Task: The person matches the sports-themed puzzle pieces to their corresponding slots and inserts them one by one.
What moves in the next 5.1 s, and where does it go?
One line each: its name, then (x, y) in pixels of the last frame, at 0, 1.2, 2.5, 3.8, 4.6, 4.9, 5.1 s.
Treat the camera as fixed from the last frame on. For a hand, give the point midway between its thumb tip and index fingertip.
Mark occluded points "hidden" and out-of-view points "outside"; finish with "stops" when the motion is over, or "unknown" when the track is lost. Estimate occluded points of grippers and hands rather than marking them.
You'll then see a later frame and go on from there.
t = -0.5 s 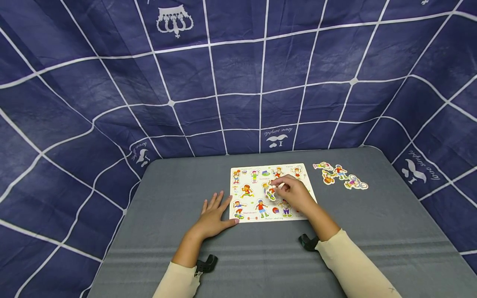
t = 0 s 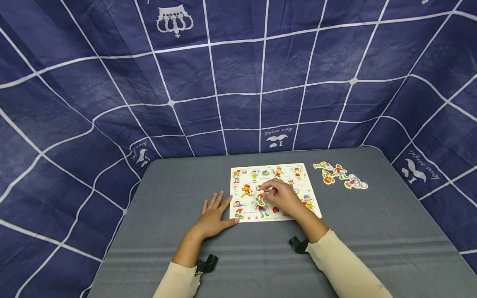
skateboarding child puzzle piece: (260, 200) (242, 210) stops
right hand: (259, 194) (238, 205) (234, 209) (248, 190) (267, 184) (275, 184) (282, 183)

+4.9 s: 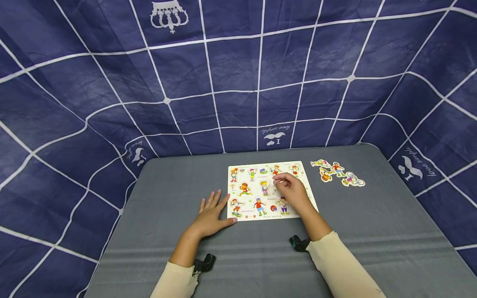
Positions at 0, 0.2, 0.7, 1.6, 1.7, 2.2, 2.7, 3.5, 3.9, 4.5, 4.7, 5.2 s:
child on bicycle puzzle piece: (353, 180) (353, 180) (353, 180) (353, 180) (353, 180) (353, 180) (350, 180) (351, 180) (351, 180) (350, 183) (347, 183) (338, 184)
right hand: (273, 182) (280, 182) (297, 179) (328, 176) (331, 175) (349, 174) (352, 179) (353, 183) (353, 183) (351, 183) (348, 183) (340, 184)

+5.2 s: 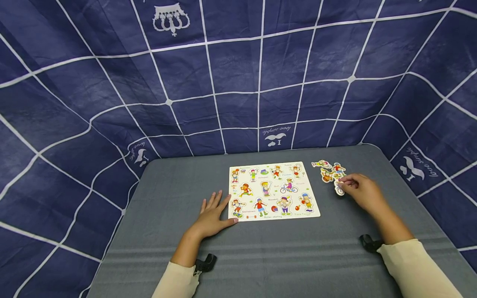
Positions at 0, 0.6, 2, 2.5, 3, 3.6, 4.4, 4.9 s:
child on bicycle puzzle piece: (338, 184) (324, 181) (294, 183) (289, 185) stops
right hand: (341, 185) (326, 185) (297, 184) (290, 186) (286, 188) (286, 188) (298, 174) (312, 169)

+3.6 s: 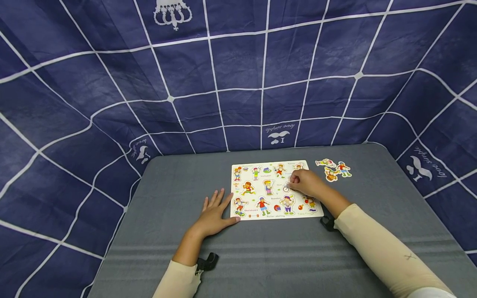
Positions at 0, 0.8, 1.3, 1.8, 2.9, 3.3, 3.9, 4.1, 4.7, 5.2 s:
orange-haired running child puzzle piece: (330, 175) (330, 175) (330, 175) (330, 175) (330, 174) (330, 174) (330, 171) (329, 171) (326, 172) (319, 172)
right hand: (290, 187) (301, 173) (316, 168) (328, 168) (331, 175) (332, 174) (333, 172) (332, 172) (329, 171) (320, 171)

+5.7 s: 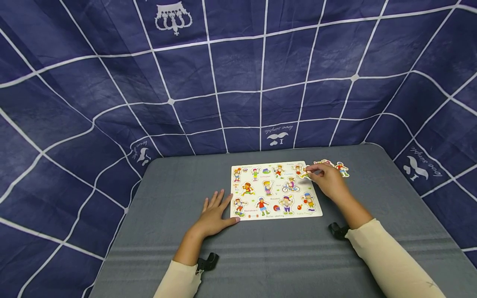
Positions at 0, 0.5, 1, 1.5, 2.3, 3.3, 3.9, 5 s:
orange-haired running child puzzle piece: (306, 173) (295, 176) (286, 178) (277, 180) (265, 186) (251, 189) stops
right hand: (307, 173) (296, 175) (285, 177) (275, 181) (262, 186) (249, 188) (245, 190) (247, 182)

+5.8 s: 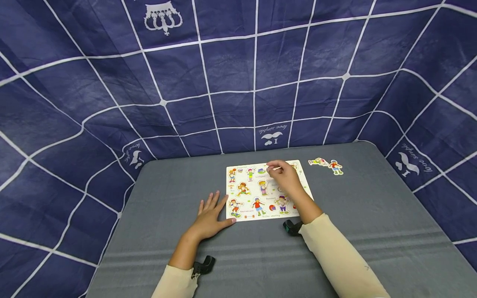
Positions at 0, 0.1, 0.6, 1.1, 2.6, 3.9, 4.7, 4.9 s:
red-shirted roller skater puzzle piece: (335, 167) (335, 167) (335, 167) (335, 167) (335, 167) (331, 166) (314, 168) (309, 170)
right hand: (266, 168) (269, 167) (287, 163) (305, 161) (338, 166) (334, 167) (316, 168) (311, 170)

